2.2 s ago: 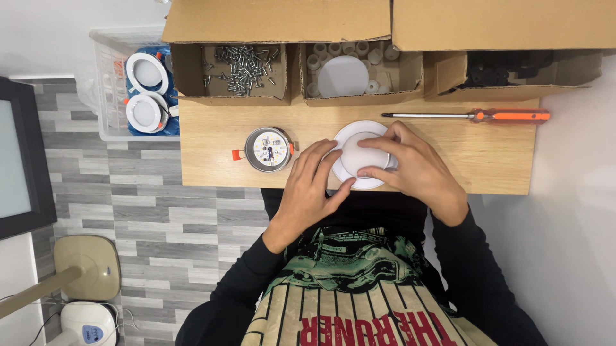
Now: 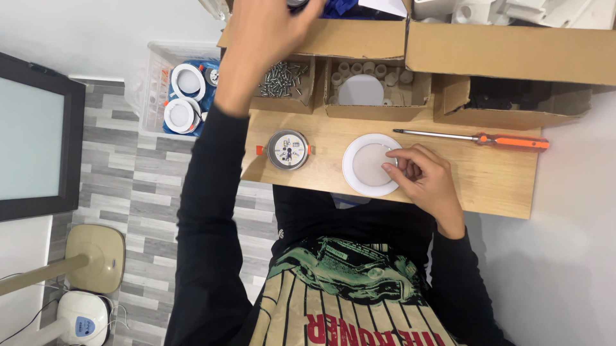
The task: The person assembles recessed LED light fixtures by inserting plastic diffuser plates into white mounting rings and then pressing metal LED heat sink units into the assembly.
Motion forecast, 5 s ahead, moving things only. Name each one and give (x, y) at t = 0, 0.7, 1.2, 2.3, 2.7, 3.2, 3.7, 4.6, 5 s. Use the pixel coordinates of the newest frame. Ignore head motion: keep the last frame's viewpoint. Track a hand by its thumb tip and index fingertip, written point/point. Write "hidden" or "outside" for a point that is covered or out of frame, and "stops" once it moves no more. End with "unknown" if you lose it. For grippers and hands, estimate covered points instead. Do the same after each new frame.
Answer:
metal LED heat sink with orange clips: (288, 150) (280, 150) (366, 172) (373, 162) stops
right hand: (386, 165)/(388, 157) (385, 167)/(386, 157) (396, 186)/(399, 145) (383, 174)/(385, 151) (384, 175)/(387, 154) (381, 175)/(386, 155) (380, 176)/(386, 158) (413, 156)/(412, 148) (426, 152)/(425, 143)

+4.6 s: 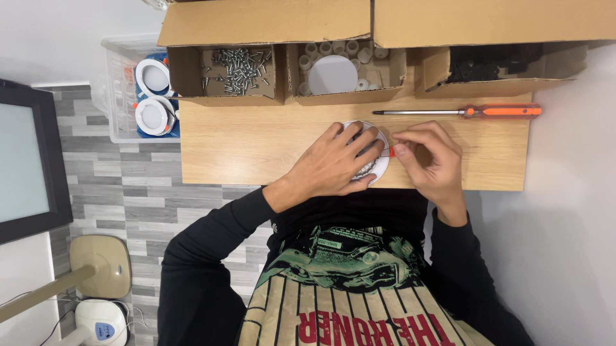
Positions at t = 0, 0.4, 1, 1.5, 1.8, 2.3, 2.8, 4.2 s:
white mounting ring: (358, 153) (358, 153) (358, 154) (358, 154) (358, 156) (357, 153) (370, 167) (389, 179)
metal LED heat sink with orange clips: (356, 155) (356, 154) (356, 154) (355, 154) (357, 155) (356, 155) (362, 168) (375, 181)
left hand: (376, 176)/(383, 144) (378, 172)/(380, 146) (378, 172)/(381, 148) (378, 174)/(379, 149) (378, 177)/(382, 151) (377, 173)/(380, 148) (386, 188)/(388, 157) (407, 204)/(409, 170)
right hand: (395, 143)/(394, 135) (408, 138)/(406, 128) (403, 138)/(403, 128) (401, 139)/(401, 128) (400, 139)/(400, 127) (399, 138)/(401, 126) (418, 176)/(416, 128) (394, 209)/(397, 133)

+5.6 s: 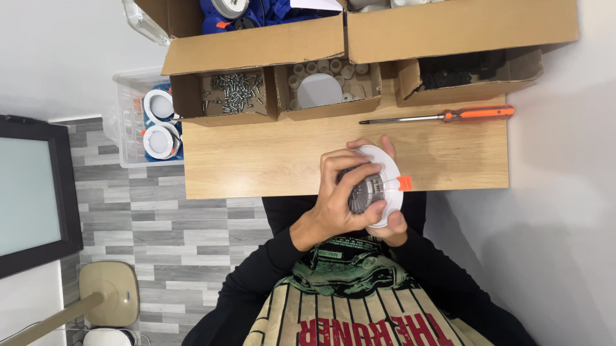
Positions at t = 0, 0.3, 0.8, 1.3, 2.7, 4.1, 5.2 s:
white mounting ring: (378, 185) (375, 181) (380, 181) (377, 164) (334, 160) stops
frosted plastic diffuser plate: hidden hidden (376, 181) (372, 164) (328, 150) hidden hidden
metal LED heat sink with orange clips: (363, 188) (360, 183) (353, 185) (337, 181) (335, 185) (333, 158) (334, 159)
left hand: (388, 203)/(378, 165) (385, 196)/(382, 164) (388, 220)/(373, 167) (364, 194)/(352, 164) (346, 192)/(351, 160) (329, 163)/(330, 138) (330, 166)/(330, 141)
right hand: (394, 211)/(384, 135) (395, 195)/(374, 131) (411, 189)/(379, 130) (416, 160)/(378, 115) (353, 192)/(357, 160) (343, 157)/(340, 139) (345, 160)/(342, 142)

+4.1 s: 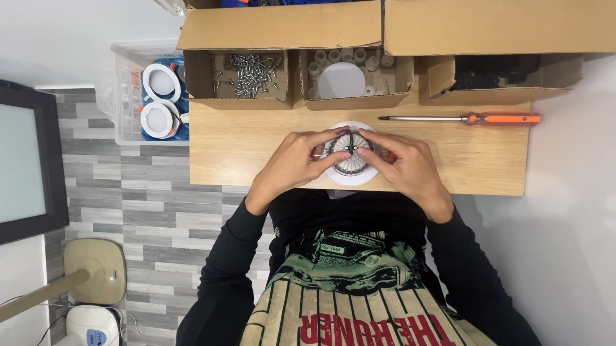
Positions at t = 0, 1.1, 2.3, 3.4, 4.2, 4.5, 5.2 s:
white mounting ring: (351, 154) (351, 154) (351, 154) (353, 155) (382, 184) (380, 182) (384, 174)
metal LED heat sink with orange clips: (349, 152) (350, 154) (352, 156) (352, 156) (366, 179) (365, 178) (368, 167)
left hand: (345, 157)/(347, 131) (346, 160)/(347, 134) (365, 176)/(381, 135) (373, 170)/(370, 147) (372, 191)/(387, 159) (370, 187)/(382, 155) (371, 171)/(376, 144)
right hand: (360, 152)/(359, 133) (362, 155)/(360, 136) (361, 159)/(368, 147) (408, 154)/(418, 144) (372, 233)/(373, 134) (375, 226)/(385, 124) (392, 194)/(392, 112)

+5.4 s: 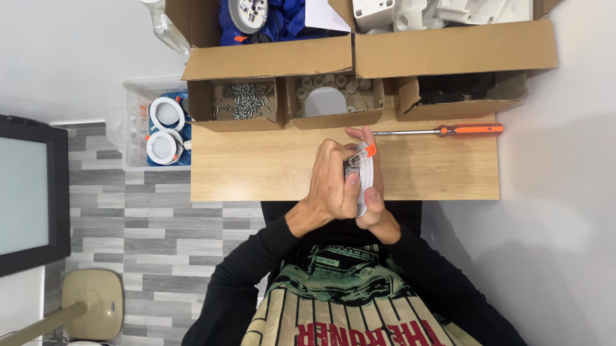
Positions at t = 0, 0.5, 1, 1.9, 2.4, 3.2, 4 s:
white mounting ring: (365, 179) (373, 182) (369, 182) (362, 178) (343, 192) (334, 192) (338, 190)
metal LED heat sink with orange clips: (351, 174) (358, 178) (357, 176) (348, 176) (337, 177) stops
left hand: (353, 177)/(358, 156) (368, 180)/(360, 161) (362, 181)/(359, 162) (363, 211)/(346, 160) (317, 196)/(332, 166) (318, 190)/(325, 163) (317, 198)/(324, 163)
right hand: (369, 190)/(367, 123) (386, 192)/(371, 128) (378, 190)/(361, 130) (378, 191)/(366, 136) (375, 176)/(354, 161) (362, 180)/(348, 165) (372, 181)/(356, 161)

